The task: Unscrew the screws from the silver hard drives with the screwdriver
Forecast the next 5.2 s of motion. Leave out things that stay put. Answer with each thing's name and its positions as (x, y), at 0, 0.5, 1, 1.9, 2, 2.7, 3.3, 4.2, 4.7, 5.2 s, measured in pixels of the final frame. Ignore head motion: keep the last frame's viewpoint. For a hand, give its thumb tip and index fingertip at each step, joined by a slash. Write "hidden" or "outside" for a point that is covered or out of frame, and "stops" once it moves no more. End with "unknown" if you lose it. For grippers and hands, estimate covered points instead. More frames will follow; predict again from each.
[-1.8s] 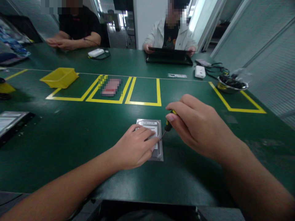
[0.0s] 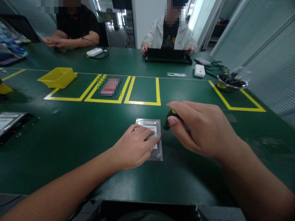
black and yellow screwdriver: (168, 123) (169, 125) (170, 124) (168, 126) (168, 127) (169, 127) (186, 101) (176, 106) (178, 106) (179, 107)
left hand: (152, 148)/(159, 140) (153, 147)/(159, 140) (154, 147)/(159, 140) (148, 142)/(155, 139) (148, 140)/(155, 138) (146, 136)/(153, 135) (152, 156)/(154, 140) (151, 160)/(157, 139) (152, 156)/(158, 135) (152, 154)/(158, 134)
right hand: (170, 119)/(171, 116) (164, 117)/(180, 118) (162, 115)/(180, 118) (177, 124)/(167, 117) (176, 124)/(167, 118) (163, 121)/(175, 118) (180, 101)/(192, 98) (176, 112)/(179, 106) (179, 111)/(181, 106) (181, 111)/(183, 107)

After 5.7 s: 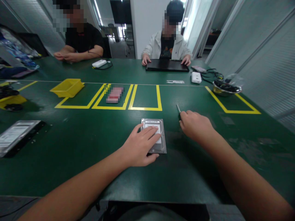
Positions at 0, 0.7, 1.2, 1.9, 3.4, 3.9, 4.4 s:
right hand: (182, 120)/(183, 120) (251, 141)/(254, 146) (260, 141)/(261, 141) (259, 140)/(259, 143) unknown

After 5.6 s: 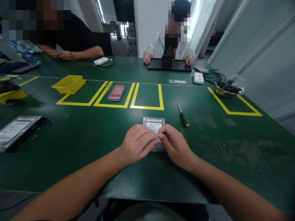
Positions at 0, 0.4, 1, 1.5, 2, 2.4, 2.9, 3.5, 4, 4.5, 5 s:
small metal screw: (158, 135) (160, 137) hidden hidden hidden hidden (142, 128) (144, 130) (143, 132) (144, 132) hidden
left hand: (155, 141)/(157, 138) (156, 142)/(161, 139) (151, 137)/(153, 136) (148, 130)/(149, 128) (151, 121)/(150, 122) (147, 118)/(146, 123) (143, 123)/(141, 127) (143, 128)/(141, 130) (144, 133)/(142, 132) (142, 134)/(142, 134) (142, 133)/(139, 133)
right hand: (160, 134)/(159, 139) (160, 136)/(160, 141) (158, 146)/(156, 147) (152, 157)/(151, 147) (154, 153)/(152, 146) (154, 152)/(152, 146) stops

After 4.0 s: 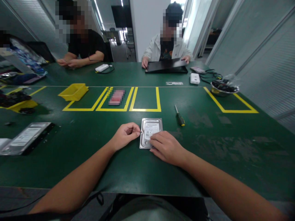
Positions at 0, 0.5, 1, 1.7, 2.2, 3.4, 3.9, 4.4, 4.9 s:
left hand: (141, 133)/(139, 133) (139, 134)/(139, 134) (139, 134)/(137, 134) (140, 137)/(139, 137) (141, 137)/(140, 137) (140, 145)/(141, 144) (140, 148)/(141, 147) stops

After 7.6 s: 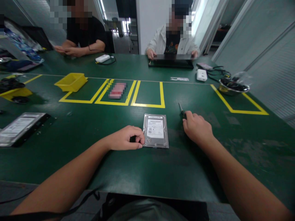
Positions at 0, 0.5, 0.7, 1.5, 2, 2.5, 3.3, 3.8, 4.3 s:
black and yellow screwdriver: (183, 114) (184, 115) (184, 115) (188, 109) (187, 104) (199, 102) (150, 120) (142, 119) (142, 120)
right hand: (185, 119)/(187, 116) (185, 120)/(186, 117) (184, 120)/(186, 117) (191, 110)/(188, 107) (203, 101)/(194, 100) (213, 99)/(210, 92) (150, 129)/(147, 118) (142, 128)/(142, 120) (141, 128)/(141, 121)

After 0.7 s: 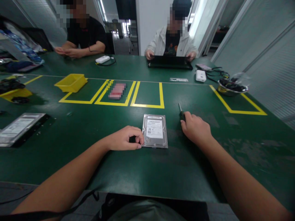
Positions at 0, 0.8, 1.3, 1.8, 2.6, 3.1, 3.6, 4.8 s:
black and yellow screwdriver: (182, 115) (186, 109) (185, 104) (194, 102) (148, 119) (140, 118) (140, 119) (140, 127)
right hand: (183, 120)/(185, 117) (190, 110)/(187, 107) (201, 102)/(192, 100) (210, 99)/(207, 92) (149, 128)/(145, 118) (141, 127)/(141, 120) (140, 127)/(140, 121) (142, 133)/(138, 126)

